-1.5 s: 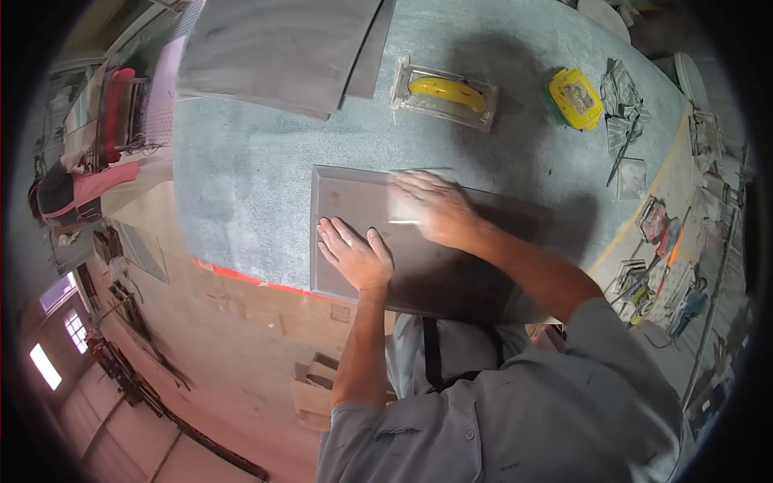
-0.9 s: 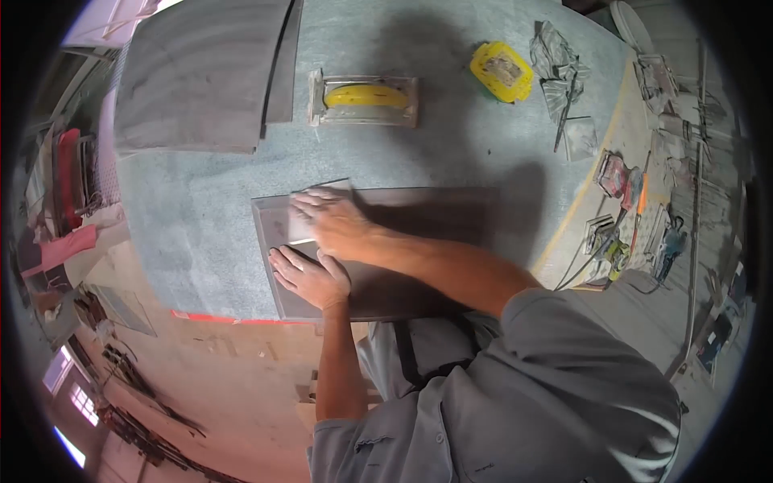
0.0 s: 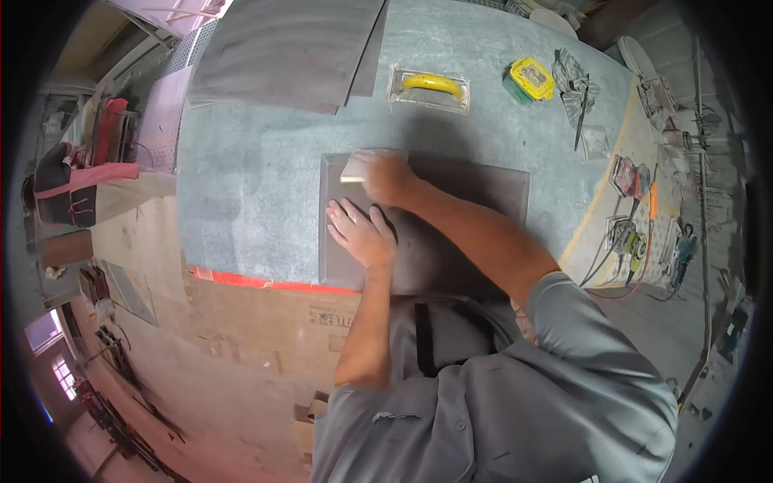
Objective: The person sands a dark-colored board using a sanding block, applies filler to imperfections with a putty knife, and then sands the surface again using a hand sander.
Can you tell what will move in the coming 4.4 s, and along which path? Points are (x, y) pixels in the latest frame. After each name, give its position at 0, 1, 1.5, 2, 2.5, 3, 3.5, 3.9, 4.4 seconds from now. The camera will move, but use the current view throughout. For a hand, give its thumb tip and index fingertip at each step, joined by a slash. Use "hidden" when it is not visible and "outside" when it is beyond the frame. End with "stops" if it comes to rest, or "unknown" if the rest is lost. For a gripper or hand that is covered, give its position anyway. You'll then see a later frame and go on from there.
white square sanding sponge: (356, 169) (326, 176) (328, 222) (322, 176) (328, 323) (418, 282) (429, 276) (376, 274) (381, 274)
left hand: (368, 214)/(338, 206) (340, 196)/(320, 168) (338, 238)/(319, 208) (334, 197)/(316, 169) (348, 325)/(319, 315) (436, 275)/(397, 286) (441, 274)/(408, 280) (395, 268)/(364, 276) (408, 269)/(376, 276)
right hand: (366, 183)/(353, 168) (403, 231)/(419, 200) (405, 232)/(421, 199) (404, 228)/(420, 196) (407, 231)/(414, 200) (465, 226)/(457, 201) (465, 226)/(458, 199) (460, 226)/(455, 199) (457, 226)/(452, 198)

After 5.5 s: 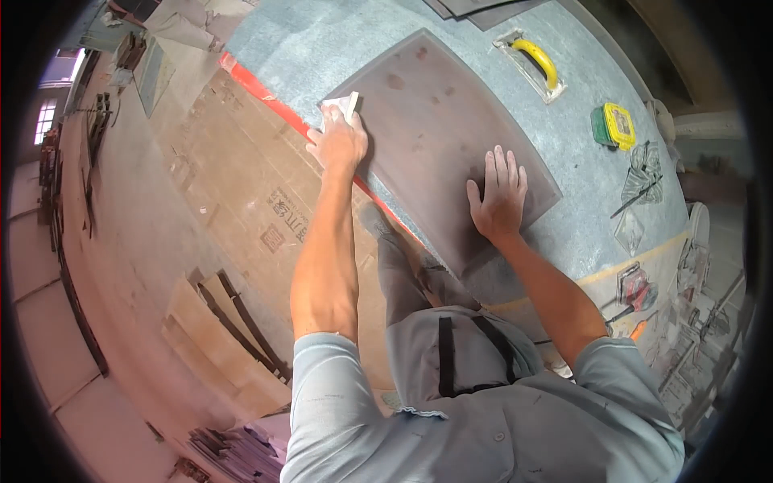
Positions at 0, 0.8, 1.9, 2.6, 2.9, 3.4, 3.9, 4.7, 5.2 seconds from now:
white square sanding sponge: (341, 111) (340, 114) (356, 86) (276, 178) (281, 227) (303, 167) (309, 76) (335, 72) (332, 78)
small red and tan sanding block: hidden hidden hidden hidden hidden (656, 321) (552, 261) (406, 83) (504, 164)
left hand: (357, 123)/(332, 112) (360, 129)/(336, 116) (378, 83)/(387, 90) (288, 167)/(264, 158) (290, 231)/(282, 210) (333, 182)/(309, 167) (345, 100)/(323, 92) (367, 97)/(344, 76) (370, 105)/(341, 83)
right hand: (474, 185)/(492, 155) (472, 186)/(492, 156) (513, 221)/(521, 220) (625, 324)/(635, 320) (636, 325)/(641, 326) (646, 324)/(660, 317) (543, 272)/(564, 250) (394, 99)/(402, 73) (494, 173)/(504, 145)

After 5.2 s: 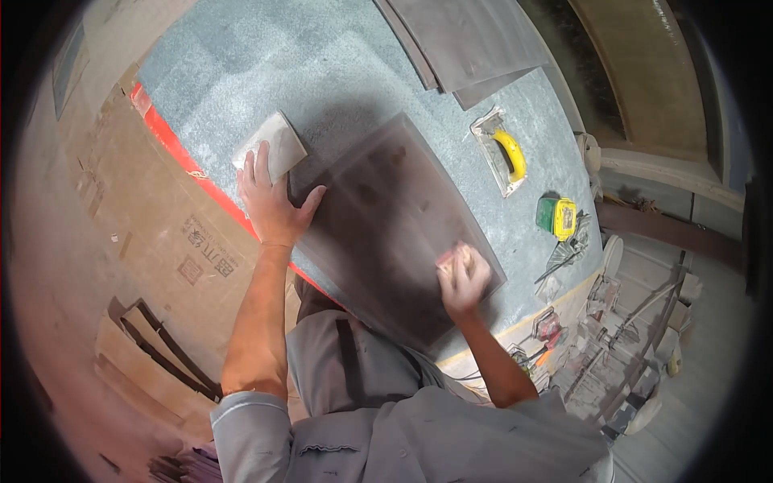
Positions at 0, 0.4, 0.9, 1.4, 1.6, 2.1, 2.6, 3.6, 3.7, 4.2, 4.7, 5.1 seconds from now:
white square sanding sponge: (272, 147) (272, 145) (271, 150) (263, 145) (265, 138) (371, 86) (365, 85) stops
small red and tan sanding block: (453, 261) (407, 169) (467, 255) (479, 287) (401, 257) (399, 253) (394, 279) (443, 320) (449, 320) (475, 310) (409, 254) (380, 223)
left hand: (317, 187)/(283, 156) (319, 186)/(285, 151) (319, 190)/(287, 163) (309, 181)/(273, 162) (312, 177)/(278, 144) (350, 147)/(364, 103) (343, 147)/(354, 97) (337, 142)/(358, 103) (341, 144)/(356, 105) (341, 151)/(351, 105) (343, 148)/(349, 98) (341, 150)/(353, 95)
right hand: (441, 265)/(456, 244) (383, 168)/(396, 141) (449, 246)/(459, 234) (468, 271)/(476, 271) (396, 258)/(404, 260) (392, 249)/(411, 263) (387, 270)/(415, 288) (389, 250)/(395, 254) (404, 256)/(412, 264) (466, 285)/(469, 291) (421, 251)/(427, 261) (385, 222)/(408, 229)

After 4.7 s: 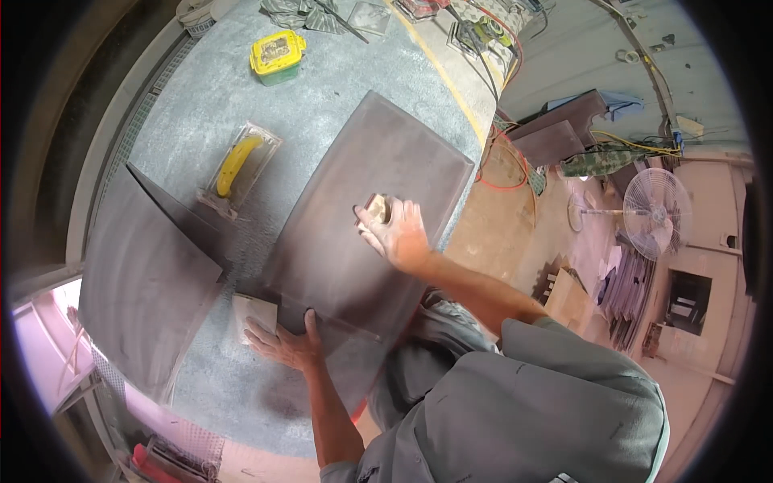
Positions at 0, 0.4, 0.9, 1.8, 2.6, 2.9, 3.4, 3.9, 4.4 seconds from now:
small red and tan sanding block: (377, 210) (358, 266) (402, 164) (441, 136) (455, 148) (458, 150) (394, 257) (459, 162) (381, 249)
right hand: (371, 200)/(378, 186) (356, 259)/(354, 239) (390, 175)/(392, 153) (419, 151)/(425, 133) (431, 161)/(439, 145) (435, 161)/(442, 146) (390, 255)/(391, 236) (439, 171)/(445, 158) (377, 256)/(375, 239)

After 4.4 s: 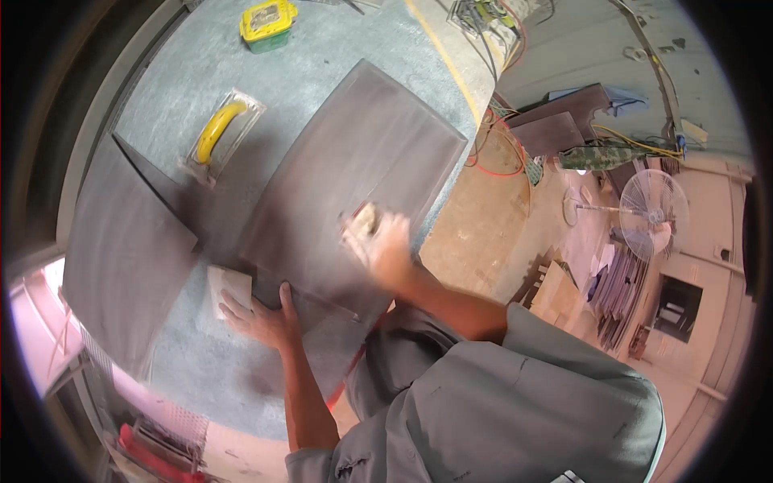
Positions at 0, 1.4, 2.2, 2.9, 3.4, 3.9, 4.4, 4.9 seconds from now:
white square sanding sponge: (230, 293) (296, 314) (287, 311) (288, 317) stops
small red and tan sanding block: (361, 225) (347, 217) (313, 269) (301, 256) (302, 250) (296, 248) (320, 193) (277, 245)
left hand: (285, 283)/(248, 293) (315, 304)/(289, 326) (308, 300)/(284, 325) (310, 293)/(287, 333) (311, 291)/(287, 331) (309, 290)/(286, 329) (313, 290)/(289, 330) (312, 294)/(290, 334)
right hand: (357, 231)/(355, 214) (367, 225)/(334, 219) (325, 271)/(290, 279) (316, 251)/(282, 253) (321, 249)/(289, 249) (311, 253)/(279, 254) (332, 198)/(300, 193) (296, 241)/(261, 245)

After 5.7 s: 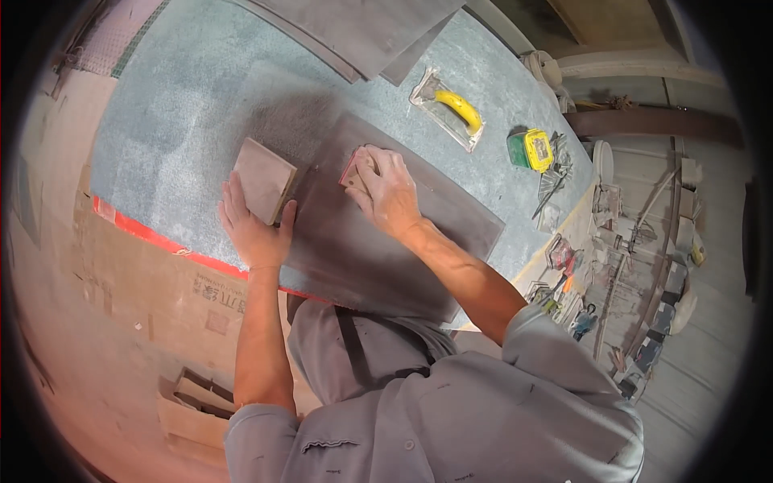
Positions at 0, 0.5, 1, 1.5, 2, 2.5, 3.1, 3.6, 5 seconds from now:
small red and tan sanding block: (358, 170) (397, 199) (394, 187) (399, 195) (418, 207) (338, 223) (395, 252) (347, 215) (330, 155)
right hand: (362, 198)/(367, 166) (390, 215)/(398, 182) (391, 209)/(399, 174) (394, 206)/(404, 173) (415, 221)/(427, 194) (345, 249)/(351, 221) (384, 266)/(394, 238) (341, 232)/(351, 206) (325, 172)/(340, 152)

